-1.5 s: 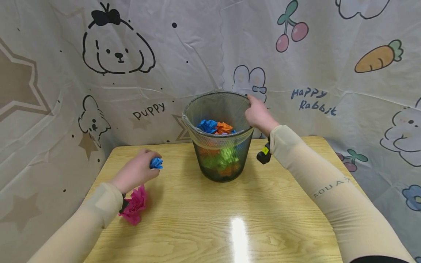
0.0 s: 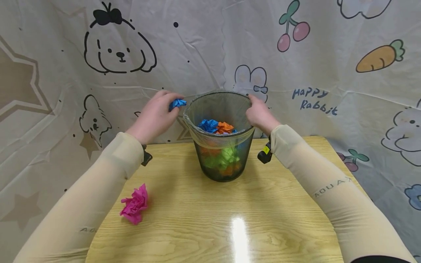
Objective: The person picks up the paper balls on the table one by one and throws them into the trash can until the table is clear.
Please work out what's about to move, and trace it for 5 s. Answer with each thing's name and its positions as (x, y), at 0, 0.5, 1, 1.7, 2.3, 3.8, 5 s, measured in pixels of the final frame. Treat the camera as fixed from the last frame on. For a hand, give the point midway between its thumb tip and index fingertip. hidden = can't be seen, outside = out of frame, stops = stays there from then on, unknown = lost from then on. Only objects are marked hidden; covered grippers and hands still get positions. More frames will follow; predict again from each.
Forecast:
crumpled blue paper ball: (178, 104) (195, 102) (211, 108) (228, 115) (236, 127) stops
left hand: (179, 104) (196, 102) (212, 108) (228, 115) (228, 112) (160, 133) (145, 192)

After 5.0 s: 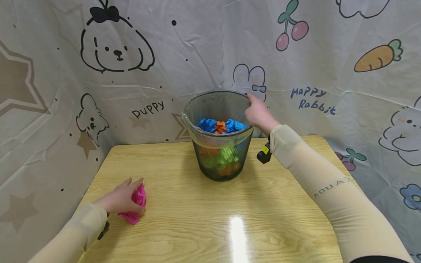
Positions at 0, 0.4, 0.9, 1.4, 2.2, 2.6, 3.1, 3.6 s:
crumpled pink paper ball: (135, 204) (137, 203) (138, 203) (144, 187) (151, 142) (165, 123) (196, 106) hidden
left hand: (143, 192) (140, 196) (141, 197) (146, 184) (155, 140) (166, 120) (192, 105) unknown

